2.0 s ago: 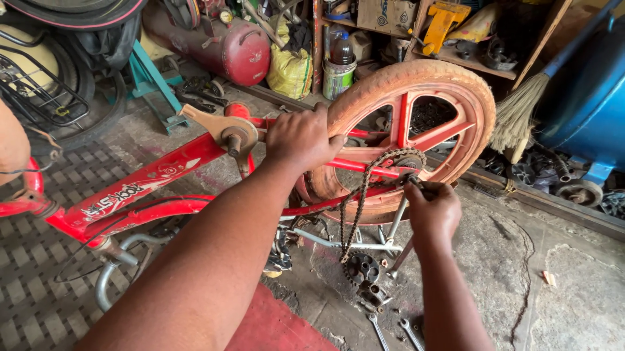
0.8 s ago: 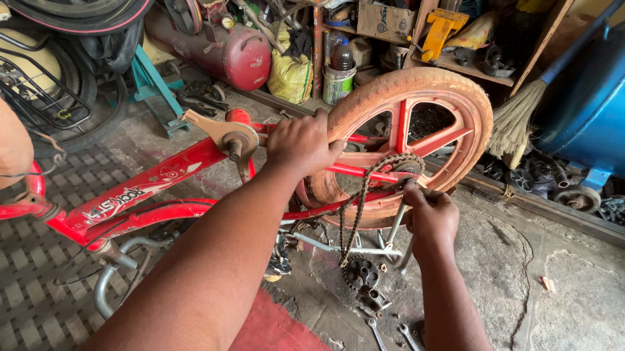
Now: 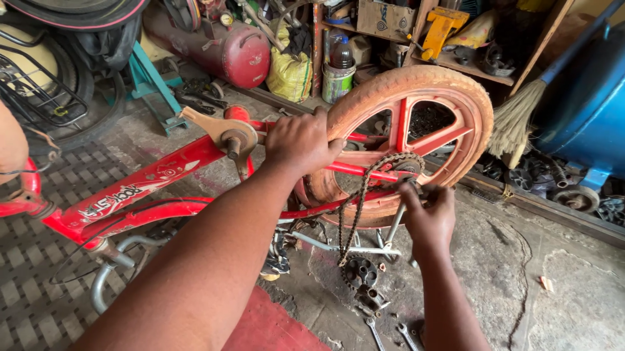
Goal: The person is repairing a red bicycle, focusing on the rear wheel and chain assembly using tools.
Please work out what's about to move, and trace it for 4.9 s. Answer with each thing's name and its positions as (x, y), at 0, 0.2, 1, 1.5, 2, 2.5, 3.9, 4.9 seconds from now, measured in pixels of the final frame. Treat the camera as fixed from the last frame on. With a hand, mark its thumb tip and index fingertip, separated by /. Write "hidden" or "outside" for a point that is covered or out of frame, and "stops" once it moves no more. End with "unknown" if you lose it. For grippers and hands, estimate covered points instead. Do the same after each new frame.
red bicycle: (250, 172) (250, 172) (250, 172) (250, 172) (250, 172) (250, 172) (251, 178) (248, 193)
L-shaped steel socket wrench: (415, 239) (409, 248) (414, 189) (414, 257) (418, 335) (404, 327) (432, 291) (362, 186)
left hand: (341, 142)/(316, 124) (342, 141)/(315, 124) (342, 141)/(317, 123) (341, 143)/(316, 124) (341, 143)/(319, 117) (341, 148)/(320, 119) (346, 147)/(324, 114) (177, 149)/(189, 196)
right hand: (409, 187)/(419, 194) (422, 183)/(406, 199) (404, 183)/(415, 187) (433, 213)/(426, 208) (401, 285)/(396, 286) (394, 295)/(396, 298) (440, 271)/(440, 273) (339, 157)/(330, 150)

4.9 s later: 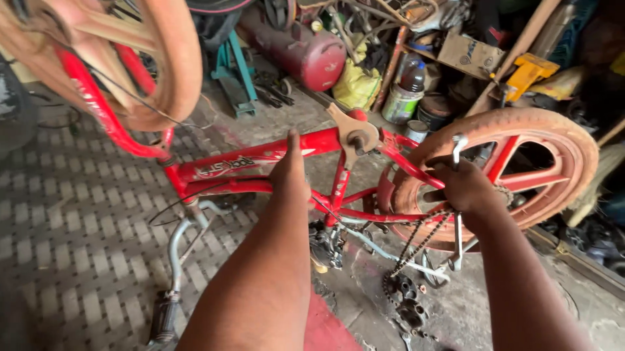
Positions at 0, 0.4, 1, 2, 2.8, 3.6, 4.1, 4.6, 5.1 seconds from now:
red bicycle: (339, 185) (344, 183) (346, 157) (314, 222) (322, 217) stops
L-shaped steel socket wrench: (458, 203) (444, 206) (422, 199) (372, 262) (459, 235) (471, 277) (467, 208) (471, 239) (458, 246)
left hand: (294, 131)/(281, 176) (298, 123)/(290, 156) (291, 118)/(296, 120) (313, 190)/(311, 193) (417, 228)/(410, 222) (415, 248)/(421, 232) (412, 247)/(413, 223) (416, 241)/(423, 227) (414, 238)/(416, 236)
right hand: (441, 171)/(429, 162) (425, 171)/(424, 181) (401, 196)/(398, 200) (360, 238)/(357, 244) (455, 227)/(452, 227) (431, 247)/(427, 240) (481, 198)/(481, 198) (507, 236)/(496, 237) (485, 252)/(480, 251)

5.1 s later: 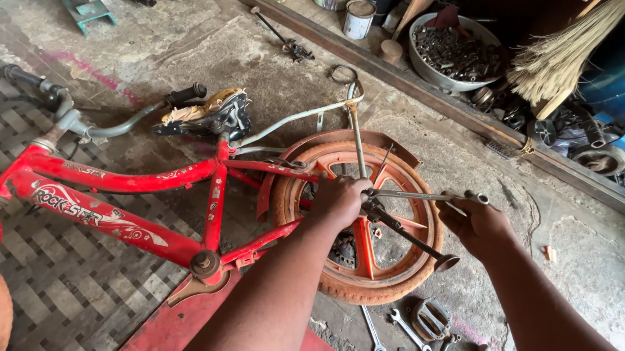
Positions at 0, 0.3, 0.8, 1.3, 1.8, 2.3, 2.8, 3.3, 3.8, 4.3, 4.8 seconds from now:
L-shaped steel socket wrench: (426, 196) (422, 190) (402, 170) (373, 188) (334, 212) (342, 227) (356, 212) (345, 229) (368, 255) (415, 190) (364, 154)
left hand: (366, 196)/(369, 190) (368, 214)/(362, 177) (352, 217)/(352, 167) (334, 194)/(334, 153) (325, 223)/(323, 223) (350, 222)/(359, 222) (339, 224)/(339, 229) (346, 232)/(346, 237) (354, 235)/(359, 237) (334, 221)/(361, 200) (320, 182)/(319, 180)
right hand: (461, 197)/(454, 195) (455, 183)/(452, 186) (394, 178)/(393, 173) (349, 195)/(348, 151) (396, 209)/(395, 198) (403, 234)/(404, 232) (434, 227)/(431, 229) (418, 190)/(418, 181) (367, 250)/(362, 251) (429, 199)/(430, 193) (368, 181)/(368, 163)

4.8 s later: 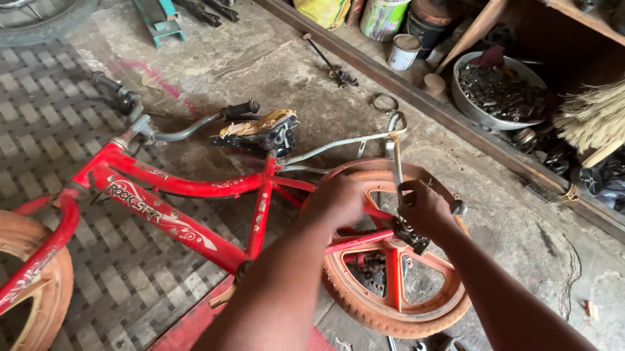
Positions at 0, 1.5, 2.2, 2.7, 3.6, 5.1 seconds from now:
L-shaped steel socket wrench: (398, 180) (368, 199) (364, 206) (358, 211) (427, 290) (470, 272)
left hand: (355, 202)/(354, 200) (350, 203)/(355, 200) (369, 210)/(360, 207) (351, 204)/(352, 204) (401, 268)/(404, 267) (401, 231)/(403, 221)
right hand: (400, 207)/(401, 189) (418, 195)/(411, 182) (414, 225)/(410, 216) (411, 223)/(405, 220) (413, 238)/(408, 257) (442, 254)/(449, 221)

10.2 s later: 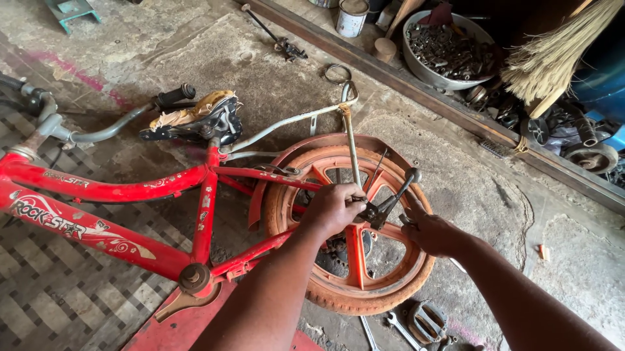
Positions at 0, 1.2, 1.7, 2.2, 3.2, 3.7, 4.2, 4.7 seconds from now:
L-shaped steel socket wrench: (435, 246) (430, 238) (428, 239) (427, 239) (429, 239) (425, 238) (433, 236) (406, 208)
right hand: (404, 228)/(408, 193) (402, 230)/(395, 210) (400, 231)/(394, 209) (401, 231)/(395, 209) (401, 231)/(395, 208) (399, 232)/(393, 208) (403, 213)/(400, 206) (377, 201)/(383, 198)

